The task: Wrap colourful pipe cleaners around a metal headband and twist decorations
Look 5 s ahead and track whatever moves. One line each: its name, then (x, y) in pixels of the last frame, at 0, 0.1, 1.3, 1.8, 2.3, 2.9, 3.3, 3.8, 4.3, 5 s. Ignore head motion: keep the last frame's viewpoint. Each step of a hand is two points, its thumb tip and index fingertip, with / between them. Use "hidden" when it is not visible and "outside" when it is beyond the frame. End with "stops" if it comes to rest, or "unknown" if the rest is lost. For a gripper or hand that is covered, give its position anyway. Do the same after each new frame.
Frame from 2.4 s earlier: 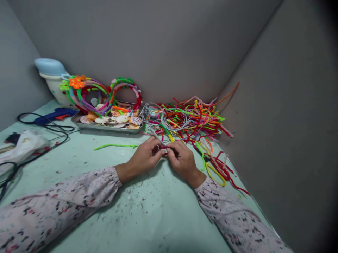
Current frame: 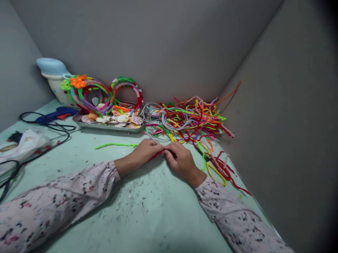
magenta pipe cleaner: (157, 154) (157, 154) (152, 160) (150, 163) (150, 165) (158, 171) (158, 169) (159, 170) (163, 166) (163, 162)
left hand: (163, 147)/(161, 154) (163, 147)/(160, 155) (157, 145)/(158, 144) (159, 147)/(162, 143) (162, 149)/(162, 148) stops

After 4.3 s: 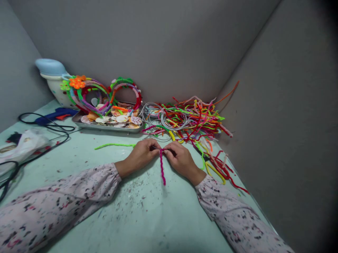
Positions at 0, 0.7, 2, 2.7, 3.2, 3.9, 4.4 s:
metal headband wrapped in green and yellow pipe cleaners: (166, 138) (166, 137) (166, 137) (168, 138) (173, 139) (172, 136) (168, 136)
magenta pipe cleaner: (162, 167) (162, 163) (157, 137) (158, 134) (164, 160) (159, 138) (156, 132)
left hand: (159, 151)/(161, 151) (161, 150)/(161, 151) (163, 148)/(159, 151) (163, 146)/(158, 149) (164, 155)/(167, 155) (163, 152)/(161, 155) (161, 147)/(159, 151)
right hand: (166, 151)/(163, 151) (167, 151)/(163, 150) (168, 149)/(164, 149) (177, 139)/(177, 142) (179, 138)/(179, 132) (178, 139)/(180, 130) (167, 151)/(163, 145)

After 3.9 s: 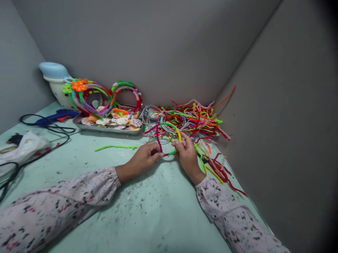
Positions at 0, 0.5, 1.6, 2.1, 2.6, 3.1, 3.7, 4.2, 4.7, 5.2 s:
magenta pipe cleaner: (158, 140) (156, 134) (156, 137) (160, 133) (161, 132) (160, 133) (157, 137) (156, 138) (156, 137) (155, 140)
left hand: (162, 154)/(161, 157) (160, 149)/(158, 153) (159, 150)/(156, 156) (159, 152)/(159, 149) (159, 151)/(162, 149) (160, 150)/(164, 148) (160, 150)/(163, 150) (159, 150)/(162, 151) stops
right hand: (176, 141)/(179, 133) (166, 153)/(162, 147) (164, 155)/(161, 154) (167, 151)/(164, 150) stops

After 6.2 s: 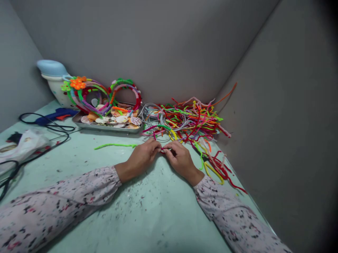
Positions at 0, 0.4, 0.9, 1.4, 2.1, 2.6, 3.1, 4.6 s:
magenta pipe cleaner: (155, 138) (156, 138) (155, 138) (156, 138) (160, 143) (161, 143) (162, 147) (161, 149)
left hand: (158, 149)/(160, 151) (158, 149)/(160, 151) (158, 148)/(161, 149) (158, 149)/(161, 150) (158, 145)/(159, 138) (162, 147)/(164, 143) (160, 148)/(162, 150) (158, 148)/(159, 151)

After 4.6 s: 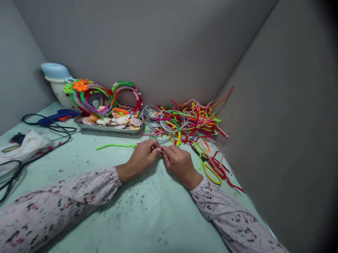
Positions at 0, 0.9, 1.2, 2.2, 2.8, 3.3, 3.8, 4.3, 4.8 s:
metal headband wrapped in green and yellow pipe cleaners: (171, 134) (166, 139) (165, 139) (164, 139) (165, 139) (166, 138) stops
magenta pipe cleaner: (161, 150) (156, 151) (158, 151) (147, 161) (158, 144) (161, 143) (157, 136) (154, 136) (153, 134)
left hand: (158, 149)/(159, 152) (153, 140)/(159, 136) (159, 146)/(161, 144) (161, 149)/(160, 147) (160, 149)/(159, 147) (163, 149)/(161, 147) (164, 147)/(161, 149) stops

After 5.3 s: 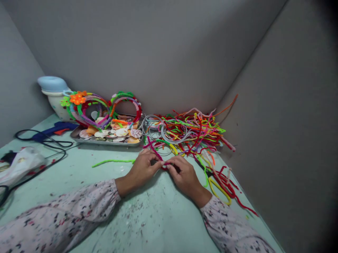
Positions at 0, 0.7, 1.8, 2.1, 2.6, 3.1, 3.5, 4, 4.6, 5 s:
magenta pipe cleaner: (154, 149) (155, 149) (160, 146) (159, 146) (158, 147) (158, 147) (158, 148) (158, 150) (160, 158) (164, 162)

